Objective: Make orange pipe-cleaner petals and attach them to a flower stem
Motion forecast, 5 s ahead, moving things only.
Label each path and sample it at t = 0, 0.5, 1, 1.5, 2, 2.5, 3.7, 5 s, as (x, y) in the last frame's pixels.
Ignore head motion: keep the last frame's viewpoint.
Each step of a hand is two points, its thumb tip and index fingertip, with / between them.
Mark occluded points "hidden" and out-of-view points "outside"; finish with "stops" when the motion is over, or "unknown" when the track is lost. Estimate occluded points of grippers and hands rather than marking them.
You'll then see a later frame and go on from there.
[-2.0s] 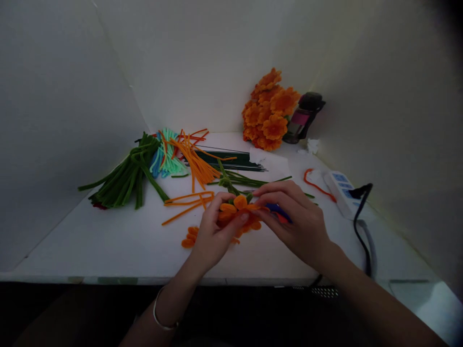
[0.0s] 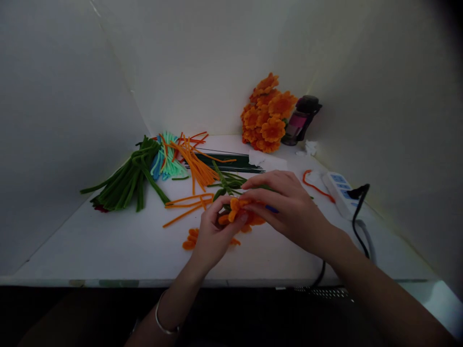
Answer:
orange pipe-cleaner flower with green stem: (238, 210) (238, 209) (236, 206) (234, 208) (232, 209) (233, 206) (227, 208) (233, 210)
left hand: (248, 215)/(241, 205) (245, 211)/(241, 201) (242, 213)/(227, 198) (245, 213)/(237, 203) (244, 212)/(238, 205) (234, 208)/(224, 199) (238, 209)/(230, 201) (241, 211)/(240, 202)
right hand: (248, 203)/(244, 200) (249, 198)/(247, 207) (250, 200)/(245, 192) (243, 200)/(242, 195) (244, 205)/(240, 210) (252, 201)/(250, 196) (241, 201)/(238, 210) (245, 198)/(244, 204)

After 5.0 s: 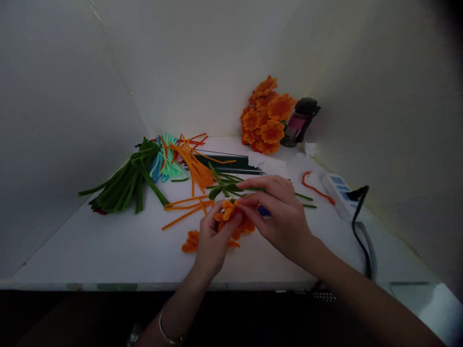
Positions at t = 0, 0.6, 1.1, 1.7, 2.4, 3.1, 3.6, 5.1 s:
left hand: (240, 213)/(239, 204) (244, 217)/(236, 207) (243, 213)/(236, 208) (242, 218)/(234, 202) (241, 212)/(237, 204) (233, 210)/(226, 200) (237, 211)/(234, 200) (245, 217)/(240, 209)
right hand: (244, 200)/(242, 206) (243, 199)/(244, 205) (245, 207)/(239, 211) (247, 206)/(246, 203) (246, 208)/(244, 219) (246, 207)/(243, 195) (246, 208)/(241, 205) (248, 208)/(247, 208)

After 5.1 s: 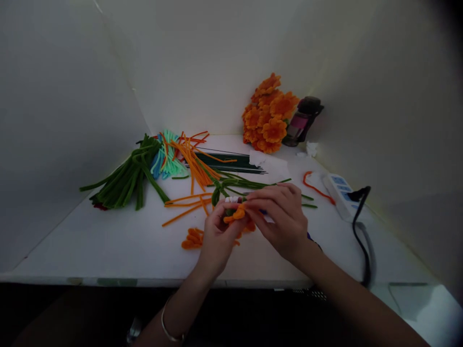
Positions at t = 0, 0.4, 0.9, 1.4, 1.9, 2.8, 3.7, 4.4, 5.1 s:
small crumpled white tissue: (231, 200) (230, 199) (229, 198) (227, 197) (219, 191) (219, 188) (206, 188) (218, 192) (217, 196)
left hand: (246, 215)/(242, 207) (238, 214)/(227, 199) (246, 214)/(233, 201) (245, 217)/(226, 192) (248, 218)/(219, 186) (246, 209)/(222, 184) (232, 212)/(207, 188) (240, 217)/(218, 186) (243, 214)/(222, 190)
right hand: (250, 206)/(249, 206) (254, 206)/(251, 197) (250, 203)/(250, 205) (250, 207)/(252, 208) (249, 207)/(250, 209) (248, 203)/(248, 200) (244, 204)/(242, 195) (240, 207)/(234, 201) (242, 210)/(237, 210)

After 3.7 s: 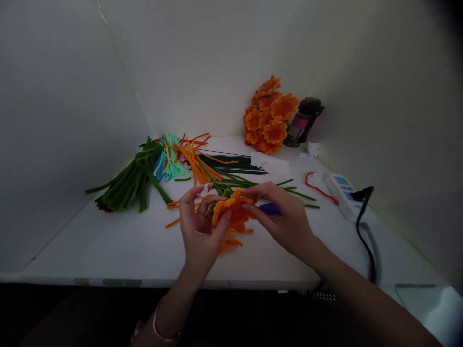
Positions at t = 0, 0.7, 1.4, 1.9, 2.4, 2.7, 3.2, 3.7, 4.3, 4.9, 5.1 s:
small crumpled white tissue: (207, 190) (219, 193) (218, 197) (221, 196) (220, 199) (219, 198) (212, 197) (217, 198) (213, 201) (207, 196) (208, 196)
left hand: (233, 213)/(208, 190) (240, 217)/(219, 188) (244, 215)/(223, 191) (245, 217)/(222, 190) (246, 216)/(221, 192) (242, 213)/(218, 192) (235, 217)/(212, 195) (238, 219)/(215, 195) (240, 216)/(213, 194) (235, 211)/(207, 192) (236, 215)/(208, 195)
right hand: (244, 204)/(243, 196) (241, 208)/(235, 202) (242, 211)/(238, 211) (247, 212)/(240, 207) (248, 210)/(244, 212) (244, 211)/(241, 209) (245, 206)/(242, 202) (241, 206)/(238, 203) (243, 208)/(242, 212) (249, 206)/(247, 201) (248, 202)/(244, 202)

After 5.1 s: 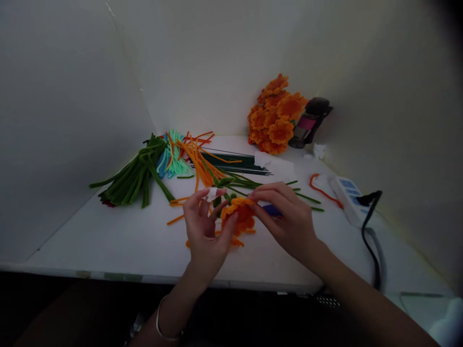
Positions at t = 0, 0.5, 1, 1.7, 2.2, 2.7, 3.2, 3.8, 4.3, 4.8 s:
orange pipe-cleaner flower with green stem: (237, 211) (235, 213) (237, 211) (234, 213) (234, 213) (230, 212) (229, 210) (229, 212) (229, 218) (229, 219)
small crumpled white tissue: (212, 195) (219, 198) (220, 197) (225, 199) (225, 198) (222, 199) (208, 196) (211, 198) (214, 204) (219, 206)
left hand: (240, 215)/(213, 193) (234, 216)/(218, 195) (237, 217)/(218, 192) (241, 219)/(223, 192) (245, 215)/(225, 191) (242, 214)/(220, 193) (229, 209)/(207, 190) (234, 213)/(210, 194) (225, 215)/(213, 199) (235, 222)/(219, 202)
right hand: (253, 202)/(249, 202) (244, 206)/(240, 203) (247, 201)/(246, 196) (246, 207)/(243, 202) (249, 202)/(250, 204) (244, 207)/(244, 216) (249, 210)/(251, 197) (240, 209)/(238, 204) (237, 210)/(235, 208) (236, 212)/(234, 212)

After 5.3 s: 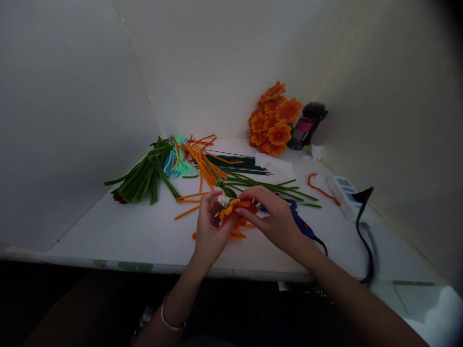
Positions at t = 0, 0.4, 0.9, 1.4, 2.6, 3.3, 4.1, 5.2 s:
orange pipe-cleaner flower with green stem: (236, 207) (233, 201) (237, 205) (237, 208) (237, 217) (249, 192) (233, 204) (237, 209)
small crumpled white tissue: (223, 200) (214, 197) (215, 202) hidden hidden hidden hidden hidden
left hand: (240, 213)/(223, 194) (231, 209)/(212, 193) (233, 212)/(215, 194) (239, 216)/(223, 198) (246, 221)/(244, 191) (235, 213)/(233, 198) (238, 210)/(223, 195) (245, 209)/(244, 204)
right hand: (239, 209)/(240, 200) (248, 208)/(247, 195) (253, 211)/(253, 199) (251, 212)/(254, 194) (255, 218)/(254, 217) (268, 195)/(269, 199) (252, 206)/(250, 198) (252, 211)/(247, 210)

